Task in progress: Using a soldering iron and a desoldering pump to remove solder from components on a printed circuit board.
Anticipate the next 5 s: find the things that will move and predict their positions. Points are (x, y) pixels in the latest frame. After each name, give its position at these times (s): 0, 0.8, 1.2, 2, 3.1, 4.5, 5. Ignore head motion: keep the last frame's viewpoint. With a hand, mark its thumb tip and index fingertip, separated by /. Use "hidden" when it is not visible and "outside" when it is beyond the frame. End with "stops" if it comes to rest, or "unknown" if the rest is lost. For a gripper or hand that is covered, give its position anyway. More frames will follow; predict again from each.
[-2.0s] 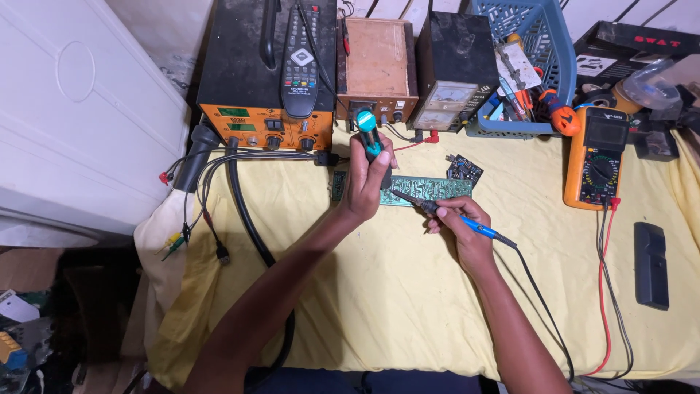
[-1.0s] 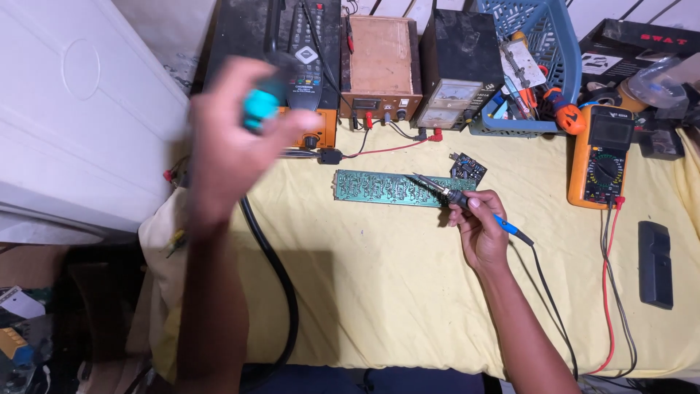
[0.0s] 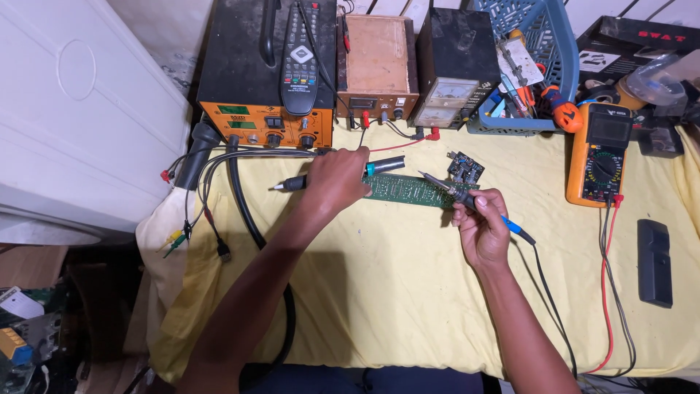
blue-handled soldering iron: (478, 207) (454, 212) stops
black and teal desoldering pump: (339, 175) (338, 174) (338, 173) (338, 175) (338, 173) (370, 141) (370, 141)
left hand: (362, 189)/(362, 169) (362, 186)/(360, 169) (362, 187)/(360, 167) (362, 185)/(360, 167) (363, 186)/(362, 166) (383, 142)/(381, 116) (381, 143)/(380, 117)
right hand: (480, 199)/(473, 194) (447, 207)/(445, 199) (441, 208)/(440, 199) stops

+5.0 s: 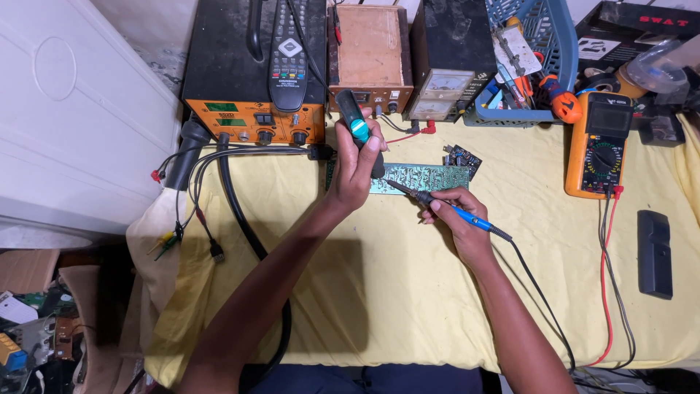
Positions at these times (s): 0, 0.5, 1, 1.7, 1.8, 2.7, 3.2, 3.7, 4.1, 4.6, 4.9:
blue-handled soldering iron: (446, 208) (446, 208) (456, 203) (471, 198) (476, 197) (486, 197) (456, 204) (456, 209) stops
black and teal desoldering pump: (362, 137) (363, 138) (330, 109) (134, 92) (310, 153) (335, 175) (332, 175) stops
left hand: (373, 139)/(372, 111) (375, 142)/(374, 115) (351, 125)/(352, 96) (203, 94)/(161, 55) (368, 169)/(355, 118) (360, 188)/(357, 152) (362, 186)/(356, 161) (361, 195)/(361, 172) stops
right hand: (433, 203)/(433, 194) (433, 204)/(433, 194) (452, 198)/(448, 190) (472, 195)/(468, 191) (478, 192)/(474, 188) (492, 191)/(485, 184) (447, 201)/(446, 192) (446, 204)/(444, 196) (442, 205)/(440, 197) stops

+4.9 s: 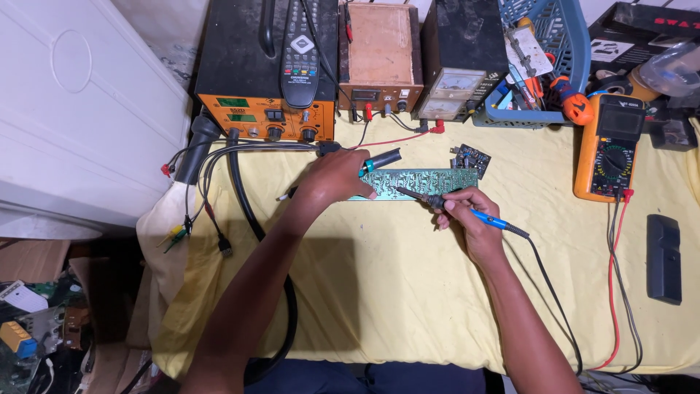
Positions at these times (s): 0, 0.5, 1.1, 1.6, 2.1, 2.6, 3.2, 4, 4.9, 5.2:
blue-handled soldering iron: (460, 210) (460, 210) (459, 210) (459, 210) (460, 210) (459, 209) (460, 210) (473, 201) (477, 204) (472, 210)
black and teal desoldering pump: (340, 176) (340, 177) (380, 119) (373, 139) (373, 144) (369, 143) (375, 160) (30, 112) (341, 174) (342, 175)
left hand: (369, 192)/(366, 170) (370, 193)/(366, 169) (396, 122)/(396, 92) (382, 143)/(385, 118) (381, 148)/(382, 125) (377, 148)/(378, 125) (388, 165)/(392, 148) outside/(28, 91) (364, 195)/(369, 168) (365, 194)/(370, 166)
right hand: (447, 203)/(444, 196) (446, 204)/(445, 196) (446, 204)/(444, 197) (446, 203)/(444, 197) (446, 204)/(444, 197) (446, 204)/(444, 197) (446, 203)/(445, 197) (471, 196)/(469, 193) (478, 201)/(475, 195) (470, 206)/(467, 200)

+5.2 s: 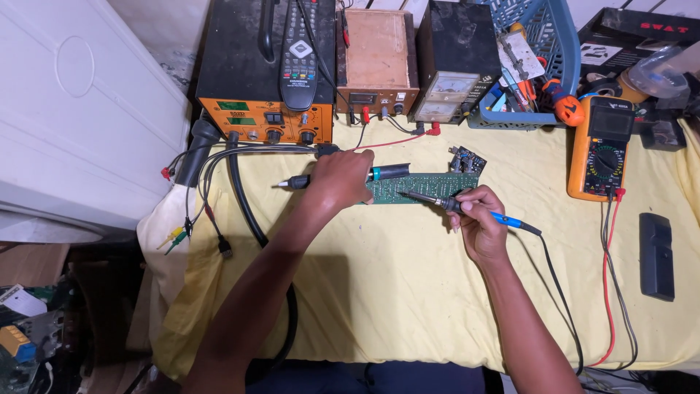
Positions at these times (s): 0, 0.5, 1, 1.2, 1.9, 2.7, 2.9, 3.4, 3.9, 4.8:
right hand: (466, 206)/(463, 201) (457, 207)/(454, 201) (452, 207)/(449, 201) (450, 207)/(448, 201) (444, 205)/(442, 199) stops

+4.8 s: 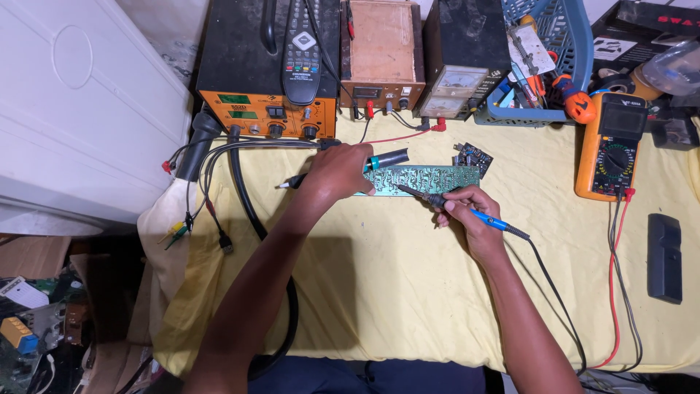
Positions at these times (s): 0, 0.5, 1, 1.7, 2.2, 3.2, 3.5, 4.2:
black and teal desoldering pump: (342, 171) (343, 171) (343, 171) (343, 171) (343, 171) (381, 133) (382, 135) (382, 139)
left hand: (365, 189)/(369, 165) (365, 189)/(370, 164) (365, 189)/(370, 163) (364, 189)/(370, 163) (365, 188)/(370, 163) (396, 136)/(396, 113) (394, 142)/(396, 119) (393, 145)/(394, 123)

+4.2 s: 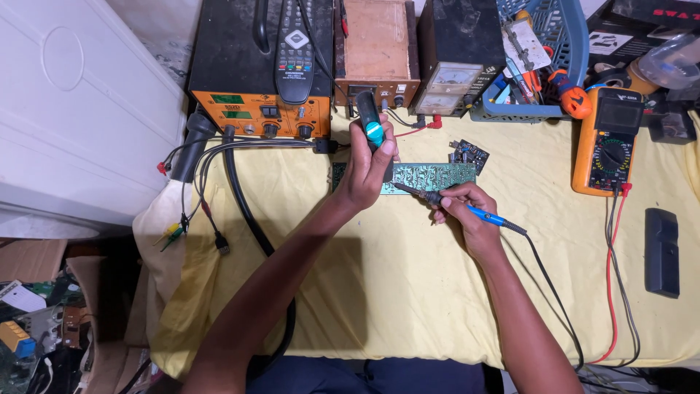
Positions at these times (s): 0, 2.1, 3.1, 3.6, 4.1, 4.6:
black and teal desoldering pump: (376, 138) hidden (17, 94) (24, 100) (31, 120) (117, 85)
right hand: (443, 199)/(442, 194) (462, 196)/(458, 189) (461, 196)/(460, 193) stops

